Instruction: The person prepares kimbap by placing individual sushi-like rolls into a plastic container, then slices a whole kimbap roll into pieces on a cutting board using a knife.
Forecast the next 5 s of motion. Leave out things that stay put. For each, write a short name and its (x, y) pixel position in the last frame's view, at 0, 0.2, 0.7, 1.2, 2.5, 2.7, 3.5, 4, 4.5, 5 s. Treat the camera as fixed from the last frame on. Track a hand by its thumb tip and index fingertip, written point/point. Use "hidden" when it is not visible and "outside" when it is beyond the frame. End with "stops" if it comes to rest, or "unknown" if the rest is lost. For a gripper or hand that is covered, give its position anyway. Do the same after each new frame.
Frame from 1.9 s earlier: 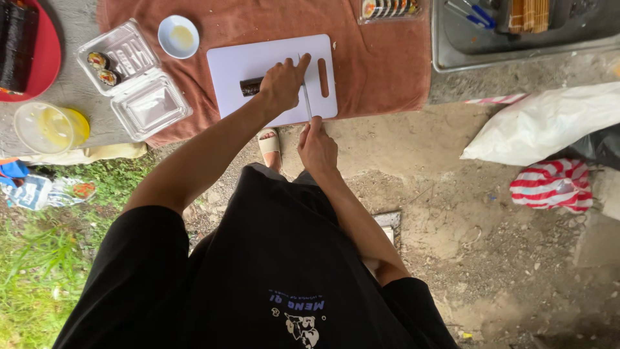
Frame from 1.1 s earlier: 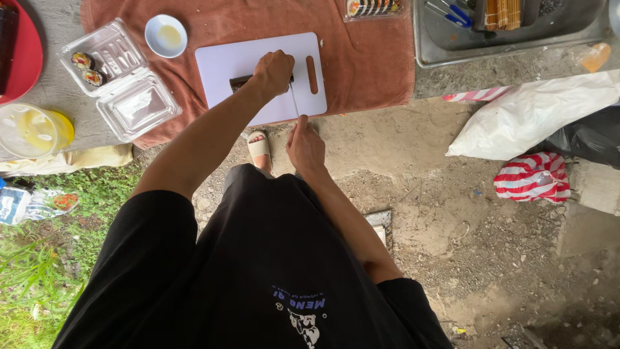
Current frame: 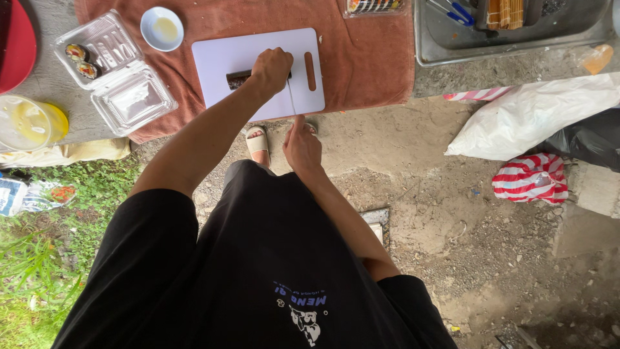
kitchen knife: (293, 102) (289, 90) (291, 102) (291, 98) (288, 89) (289, 95) (285, 87) (283, 96) (283, 100) (284, 105)
left hand: (276, 75)/(280, 69) (275, 77)/(280, 71) (276, 76)/(280, 72) (278, 76)/(281, 72) (276, 79)/(281, 73) (276, 78)/(281, 71) (279, 94)/(287, 78) (271, 94)/(286, 65) (272, 83)/(277, 74) (270, 83)/(275, 75)
right hand: (291, 130)/(299, 123) (286, 114)/(294, 110) (288, 132)/(298, 118) (288, 124)/(297, 114) (281, 113)/(292, 107) (284, 119)/(292, 115) (282, 110)/(291, 97) (280, 121)/(288, 113) (279, 124)/(288, 119) (280, 132)/(290, 124)

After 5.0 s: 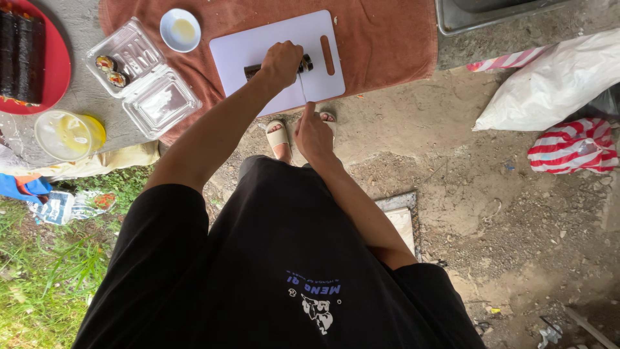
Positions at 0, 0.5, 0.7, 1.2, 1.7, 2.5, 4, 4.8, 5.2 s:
kitchen knife: (302, 89) (303, 88) (302, 86) (303, 93) (301, 82) (299, 71) (301, 83) (297, 72) (301, 84)
right hand: (300, 118)/(310, 108) (301, 118)/(310, 106) (301, 114)/(309, 103) (302, 124)/(311, 110) (299, 111)/(308, 102) (296, 95)/(305, 87) (299, 109)/(307, 103) (295, 98)/(305, 89) (300, 113)/(309, 103)

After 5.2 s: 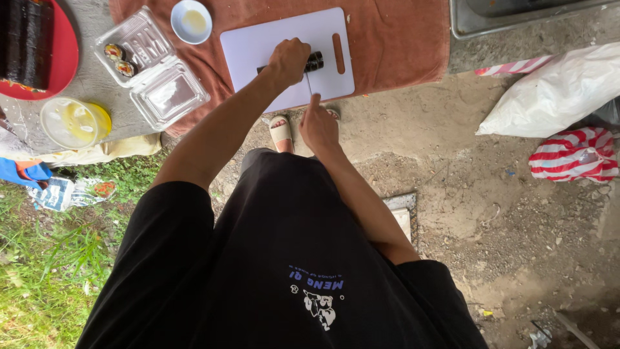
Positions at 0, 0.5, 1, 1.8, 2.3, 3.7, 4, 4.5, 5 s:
kitchen knife: (309, 83) (310, 88) (311, 95) (302, 67) (306, 73) (305, 87) (304, 78) stops
left hand: (296, 69)/(300, 61) (294, 70)/(298, 61) (294, 70)/(298, 62) (294, 73)/(297, 60) (290, 72)/(302, 44) (291, 69)/(295, 62) stops
right hand: (306, 112)/(317, 102) (307, 119)/(318, 101) (310, 124)/(318, 111) (300, 92)/(309, 82) (302, 97)/(310, 93) (301, 118)/(311, 108) (301, 103)/(311, 94) stops

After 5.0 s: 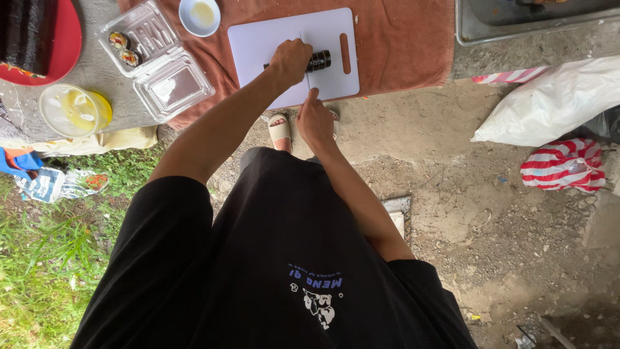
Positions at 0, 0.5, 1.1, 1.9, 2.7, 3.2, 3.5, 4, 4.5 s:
right hand: (302, 106)/(313, 97) (303, 100)/(313, 92) (302, 100)/(311, 93) (304, 93)/(311, 88) (303, 110)/(310, 105) stops

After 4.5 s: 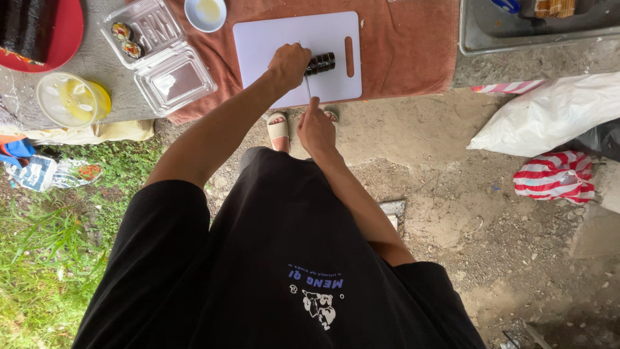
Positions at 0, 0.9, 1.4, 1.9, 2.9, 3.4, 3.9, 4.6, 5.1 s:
kitchen knife: (308, 86) (307, 87) (303, 75) (303, 74) (304, 85) (303, 85) (301, 79) (304, 89) (305, 86)
right hand: (304, 114)/(313, 106) (303, 118)/(313, 105) (302, 99)/(309, 92) (301, 98)/(309, 91) (301, 112)/(310, 105) (301, 114)/(310, 106) (298, 105)/(307, 97) (300, 119)/(312, 104) (304, 115)/(313, 103)

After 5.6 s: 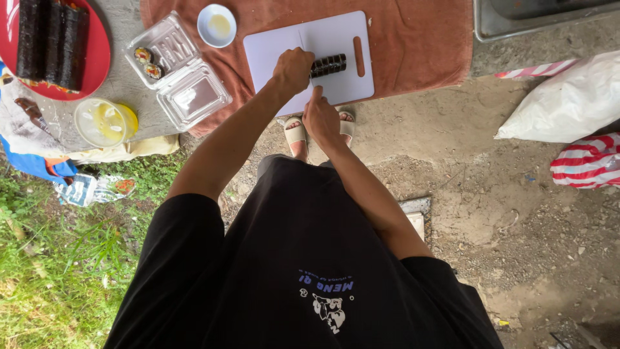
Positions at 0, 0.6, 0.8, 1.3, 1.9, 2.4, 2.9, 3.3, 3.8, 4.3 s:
kitchen knife: (310, 78) (309, 77) (309, 77) (310, 77) (308, 87) (307, 84) (307, 87) (311, 100) (312, 99) (310, 89)
left hand: (302, 74)/(305, 68) (298, 76)/(302, 69) (298, 78)/(302, 70) (298, 81)/(309, 51) (295, 77)/(296, 67) (294, 76)/(298, 69) (294, 76)/(299, 70) stops
right hand: (310, 102)/(318, 94) (309, 101)/(318, 93) (309, 102)/(318, 93) (308, 101)/(316, 96) (307, 115)/(316, 109) (306, 114)/(315, 103) (307, 115)/(317, 102) (309, 129)/(320, 117) (311, 131)/(320, 114) (306, 117)/(315, 106)

